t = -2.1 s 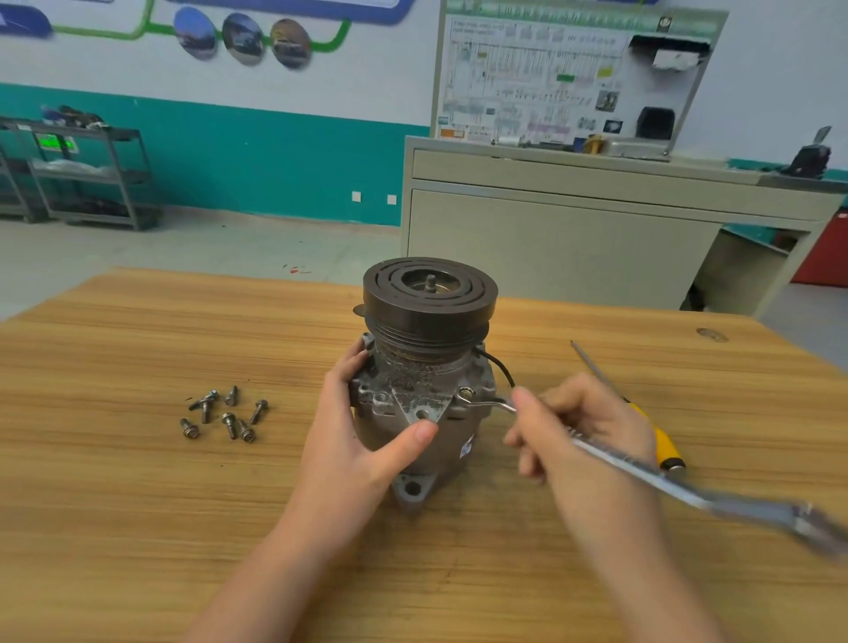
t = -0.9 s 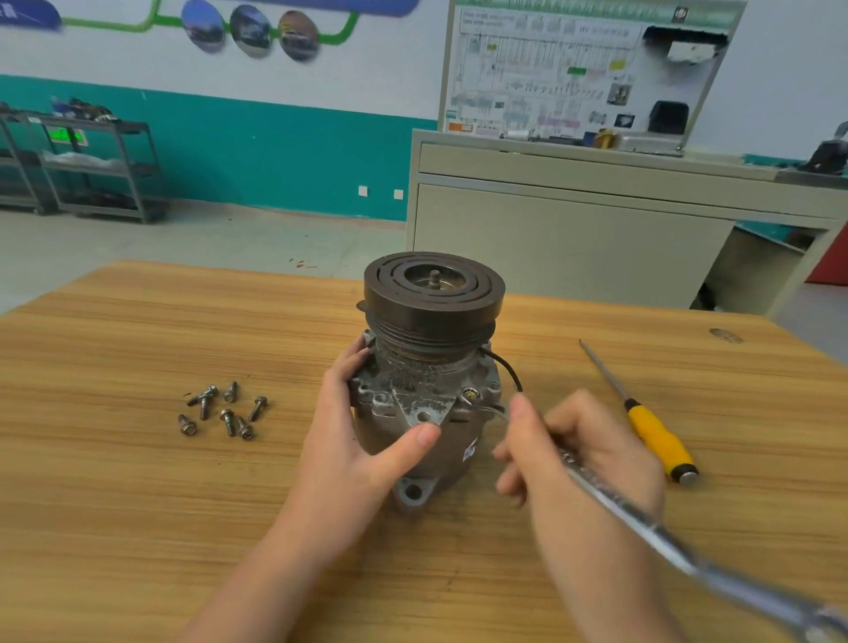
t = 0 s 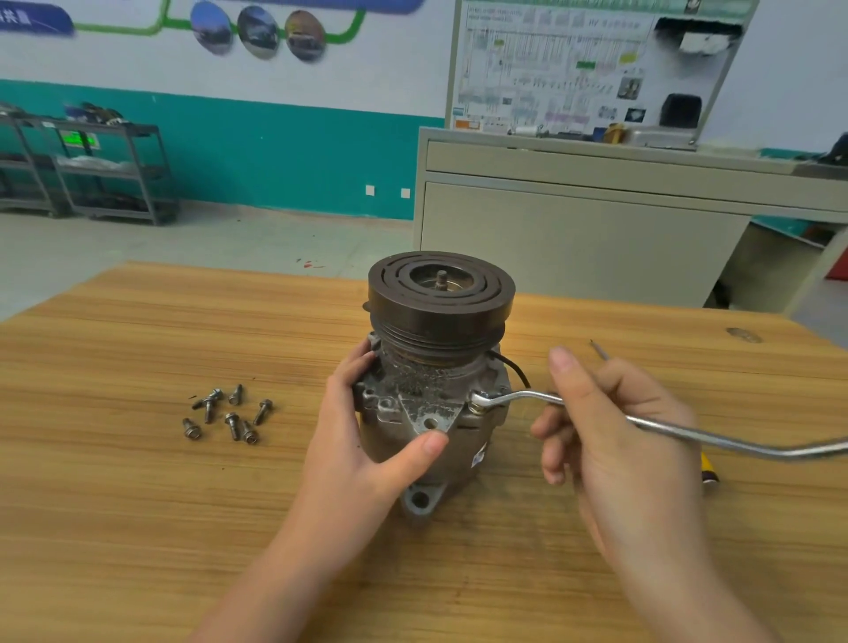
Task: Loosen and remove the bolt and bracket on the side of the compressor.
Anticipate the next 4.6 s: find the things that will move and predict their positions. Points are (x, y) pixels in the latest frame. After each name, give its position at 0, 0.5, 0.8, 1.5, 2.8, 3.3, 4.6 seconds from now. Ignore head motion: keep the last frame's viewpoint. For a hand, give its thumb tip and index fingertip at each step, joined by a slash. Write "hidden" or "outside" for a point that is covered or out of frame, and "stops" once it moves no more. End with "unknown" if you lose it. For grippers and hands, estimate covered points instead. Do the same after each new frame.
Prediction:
silver offset ring wrench: (656, 426) (637, 416) (576, 335) (607, 526) (651, 502) (618, 352) (667, 406)
left hand: (444, 443)/(380, 345) (443, 446)/(377, 344) (443, 443)/(377, 343) (444, 445)/(380, 347) (442, 445)/(379, 345) (438, 445)/(379, 348) (455, 463)/(379, 341)
right hand: (564, 356)/(561, 419) (545, 388)/(584, 411) (530, 306)/(547, 334) (497, 390)/(518, 458) (509, 380)/(538, 440) (561, 319)/(590, 343) (573, 350)/(598, 396)

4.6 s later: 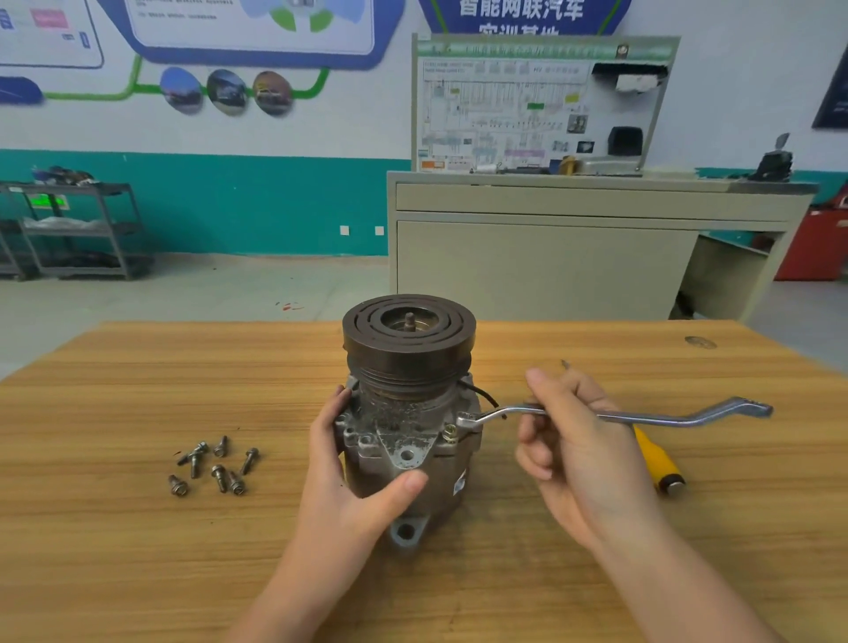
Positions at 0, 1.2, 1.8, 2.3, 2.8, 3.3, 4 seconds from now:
silver offset ring wrench: (613, 416) (607, 386) (601, 524) (584, 369) (573, 523) (520, 367) (528, 470)
right hand: (531, 374)/(556, 414) (535, 341)/(557, 389) (481, 427)/(482, 466) (514, 343)/(536, 375) (467, 416)/(480, 481) (474, 348)/(493, 374) (440, 437)/(481, 437)

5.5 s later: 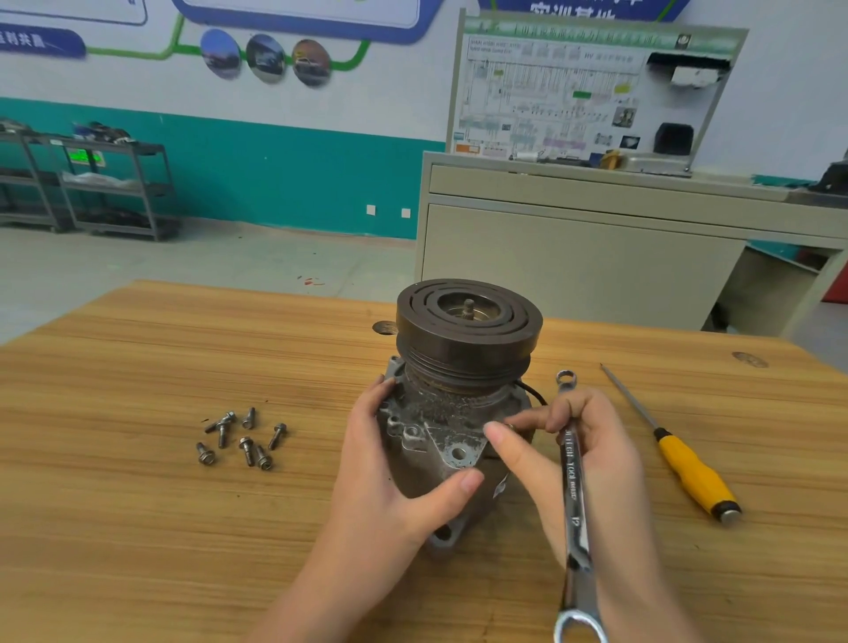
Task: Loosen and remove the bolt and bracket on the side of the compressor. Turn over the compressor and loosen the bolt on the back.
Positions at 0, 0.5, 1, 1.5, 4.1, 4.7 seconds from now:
metal compressor with pulley: (458, 412) (459, 412) (459, 413) (462, 415) (568, 391) (539, 405)
silver offset ring wrench: (572, 488) (608, 494) (551, 477) (676, 499) hidden (636, 490)
yellow-tinted hex bolt: hidden (501, 431) (459, 418) (411, 405) (246, 404) (246, 404)
left hand: (483, 486)/(403, 372) (482, 487)/(403, 375) (493, 487)/(426, 378) (424, 416)/(424, 438) (417, 373)/(481, 372) (399, 393)/(409, 373)
right hand: (480, 436)/(532, 429) (491, 435)/(546, 433) (487, 436)/(549, 439) (633, 406)/(601, 431) (573, 437)/(618, 354) (566, 412)/(570, 369)

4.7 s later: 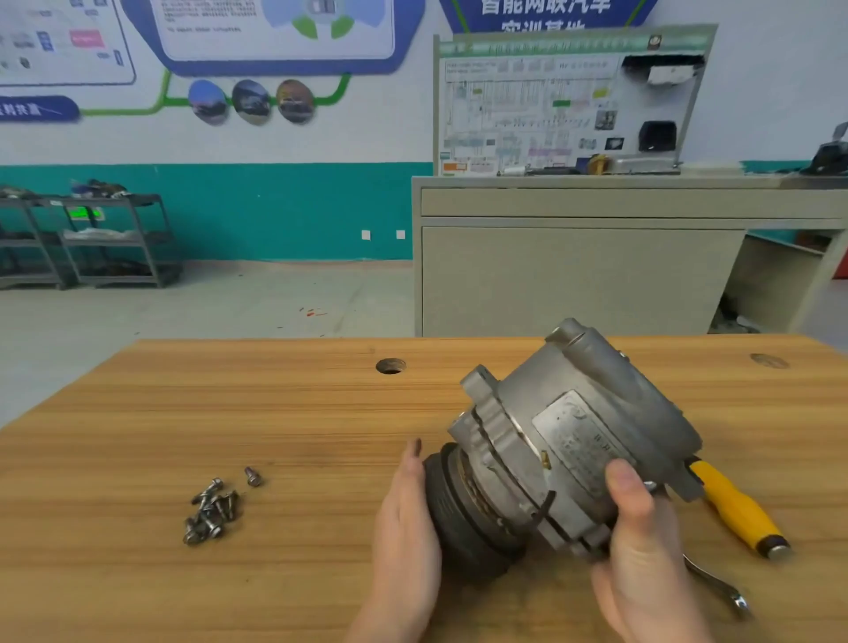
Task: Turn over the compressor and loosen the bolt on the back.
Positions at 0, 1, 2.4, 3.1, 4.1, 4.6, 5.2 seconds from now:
metal compressor with pulley: (556, 451) (466, 469) (476, 491) (489, 493) (466, 494) (471, 479) (442, 479)
silver offset ring wrench: (676, 554) (655, 499) (655, 359) (672, 345) (729, 395) (444, 316) (663, 577)
silver cover bolt: hidden (513, 379) (508, 377) hidden (511, 390) (500, 391) (492, 398)
left hand: (407, 451)/(416, 424) (509, 506)/(417, 358) (568, 408)/(528, 324) (564, 382)/(540, 352) (542, 448)/(514, 344) (514, 441)/(432, 301) (453, 507)/(402, 405)
right hand: (588, 475)/(585, 411) (627, 466)/(649, 489) (649, 327)/(628, 331) (594, 374)/(548, 343) (609, 351)/(669, 427) (410, 312)/(437, 295) (491, 465)/(569, 505)

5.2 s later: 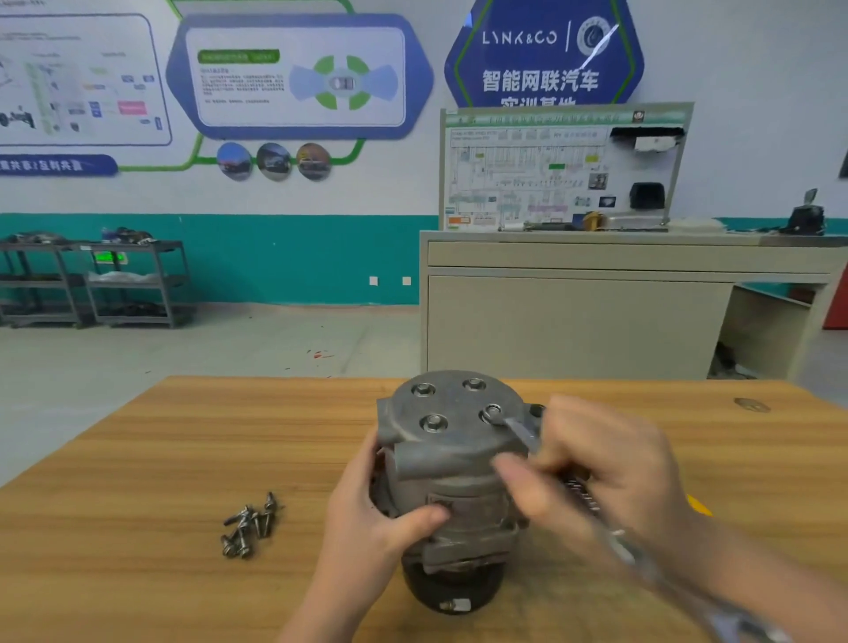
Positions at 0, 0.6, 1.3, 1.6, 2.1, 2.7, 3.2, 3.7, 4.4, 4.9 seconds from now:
metal compressor with pulley: (452, 491) (454, 481) (463, 490) (466, 488) (455, 522) (467, 490) (461, 499) (463, 492) stops
silver offset ring wrench: (603, 524) (499, 348) (679, 438) (534, 357) (404, 443) (529, 352) (386, 398) (638, 395) (396, 379) (682, 440)
silver cover bolt: (492, 414) (497, 391) (514, 411) stops
left hand: (462, 505)/(419, 428) (413, 463)/(398, 436) (438, 510)/(411, 459) (424, 491)/(411, 456) (421, 488)/(411, 452) (432, 501)/(422, 456) (436, 499)/(423, 456) (432, 504)/(422, 456) (428, 490)/(419, 453) (435, 505)/(421, 455)
right hand: (490, 454)/(546, 486) (474, 343)/(493, 353) (629, 380)/(581, 420) (516, 341)/(522, 353) (373, 437)/(427, 448) (514, 343)/(520, 348) (366, 390)/(420, 410) (578, 376)/(594, 392) (370, 389)/(425, 399) (594, 390)/(582, 398)

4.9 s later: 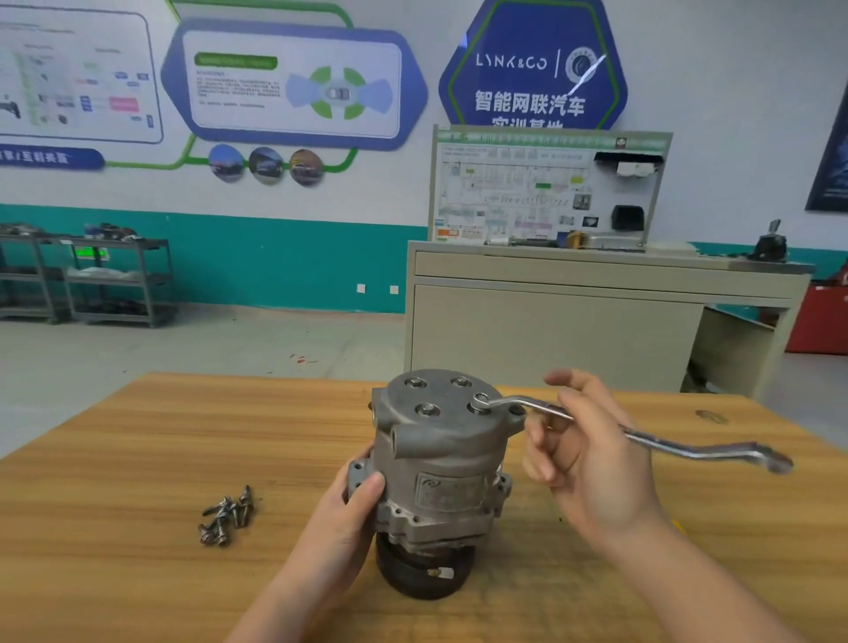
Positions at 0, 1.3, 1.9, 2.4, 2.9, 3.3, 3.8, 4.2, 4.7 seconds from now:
metal compressor with pulley: (435, 481) (436, 480) (461, 458) (442, 450) (469, 463) (463, 469) (450, 469) stops
silver offset ring wrench: (623, 432) (575, 377) (407, 345) (590, 369) (510, 351) (411, 352) (594, 450) (478, 346) (427, 450)
silver cover bolt: (481, 403) (483, 401) (482, 399) (473, 372) (471, 407) (474, 404) (478, 398) (482, 398) (487, 391)
left hand: (406, 491)/(396, 449) (398, 482)/(389, 448) (498, 444)/(451, 353) (466, 421)/(420, 356) (497, 458)/(457, 364) (499, 457)/(500, 388) (485, 460)/(461, 369) (501, 449)/(483, 377) (493, 448)/(502, 411)
right hand: (551, 388)/(540, 395) (541, 365)/(547, 377) (402, 349)/(398, 351) (560, 319)/(533, 382) (502, 345)/(494, 349) (445, 373)/(430, 340) (470, 385)/(486, 403) (477, 347)/(463, 373) (439, 424)/(456, 404)

